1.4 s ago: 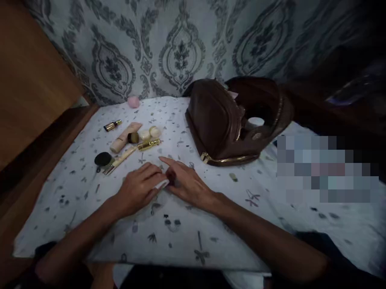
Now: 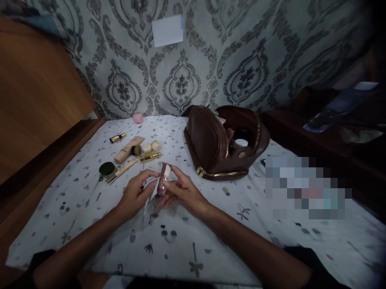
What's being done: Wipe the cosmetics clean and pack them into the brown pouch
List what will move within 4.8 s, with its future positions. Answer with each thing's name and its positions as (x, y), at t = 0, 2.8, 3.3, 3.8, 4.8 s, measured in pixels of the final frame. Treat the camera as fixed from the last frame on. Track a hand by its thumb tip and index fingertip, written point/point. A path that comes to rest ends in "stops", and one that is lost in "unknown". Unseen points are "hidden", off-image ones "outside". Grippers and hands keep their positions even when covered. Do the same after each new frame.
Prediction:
white wipe: (151, 197) hidden hidden hidden (135, 155)
right hand: (162, 181)/(160, 166) (218, 116)/(222, 110) unknown

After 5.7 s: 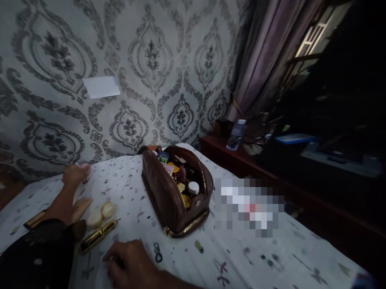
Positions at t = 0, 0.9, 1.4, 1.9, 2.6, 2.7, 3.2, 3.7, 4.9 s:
white wipe: hidden outside outside (94, 280) outside outside outside outside outside
round pink jar: (84, 168) (106, 271) (113, 271) (115, 269) (108, 287) (108, 288) (115, 270) (117, 264) (117, 275)
left hand: (92, 165)/(82, 173) (100, 283)/(103, 263) (79, 272)/(83, 253) (86, 282)/(102, 268) outside/(94, 288) outside outside outside outside
right hand: (110, 269)/(99, 261) outside/(100, 254) outside/(109, 260) outside/(108, 256) outside/(99, 269) outside/(99, 268) outside/(107, 262) outside/(109, 258) outside/(102, 266)

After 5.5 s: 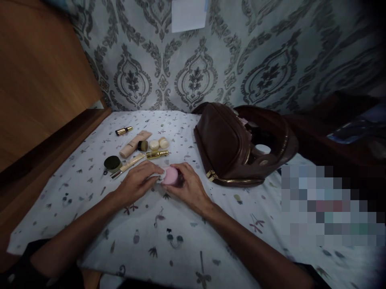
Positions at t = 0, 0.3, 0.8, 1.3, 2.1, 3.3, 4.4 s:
left hand: (158, 177)/(164, 174) (155, 168)/(157, 165) (158, 173)/(162, 170) (161, 178)/(167, 175) (162, 179)/(169, 177) (159, 175)/(165, 173) (160, 175)/(165, 172)

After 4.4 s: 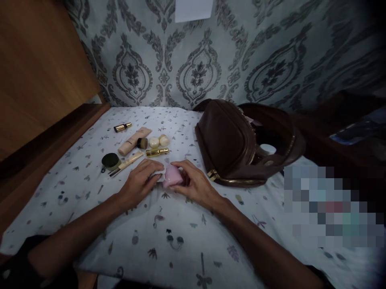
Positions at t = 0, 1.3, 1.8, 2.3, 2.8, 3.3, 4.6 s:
white wipe: (162, 177) (161, 178) (161, 186) (159, 185) (159, 180) (160, 177) (156, 180)
round pink jar: (173, 176) (175, 174) (176, 174) (176, 174) (177, 175) (175, 172) (162, 184)
left hand: (160, 174)/(165, 171) (160, 175)/(165, 171) (159, 178)/(166, 180) (157, 177)/(165, 179) (161, 177)/(168, 175) (160, 176)/(165, 173) (170, 195)/(167, 166)
right hand: (169, 186)/(169, 166) (172, 184)/(172, 170) (171, 183)/(170, 165) (170, 183)/(174, 167) (172, 184)/(173, 167) (170, 180)/(173, 164) (168, 179)/(162, 191)

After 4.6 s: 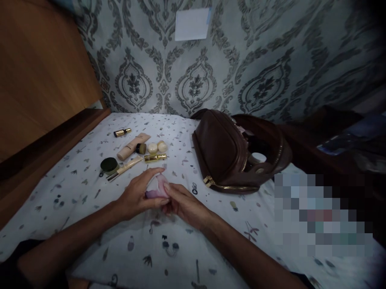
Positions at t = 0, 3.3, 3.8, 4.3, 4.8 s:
round pink jar: (159, 189) (243, 141) (245, 142) stops
right hand: (165, 183)/(159, 195) (241, 141)/(241, 139) (263, 139)/(255, 144) (183, 198)/(182, 198) (157, 186)/(154, 191)

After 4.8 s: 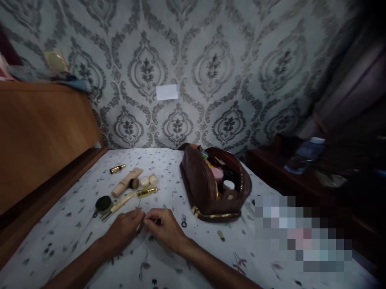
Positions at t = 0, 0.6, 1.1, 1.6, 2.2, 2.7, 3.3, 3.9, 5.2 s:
white wipe: (142, 225) (104, 198) (108, 200) (141, 218) (143, 209) (148, 220) (136, 222) (132, 220) (131, 224)
green jar with dark lid: (104, 205) hidden hidden hidden (144, 224) (153, 220) (150, 223) (149, 223) (146, 228)
left hand: (140, 218)/(142, 224) (109, 191)/(111, 199) (114, 195)/(112, 199) (147, 209)/(144, 213) (151, 206)/(149, 208) (147, 222)/(154, 208) (138, 225)/(143, 216) (132, 218)/(136, 219) (140, 212)/(141, 214)
right hand: (147, 221)/(143, 227) (147, 228)/(141, 231) (147, 230)/(141, 230) (142, 236)/(143, 207) (140, 242)/(147, 199) (143, 236)/(149, 196) (141, 236)/(148, 199) (145, 234)/(144, 218) (144, 238)/(143, 221)

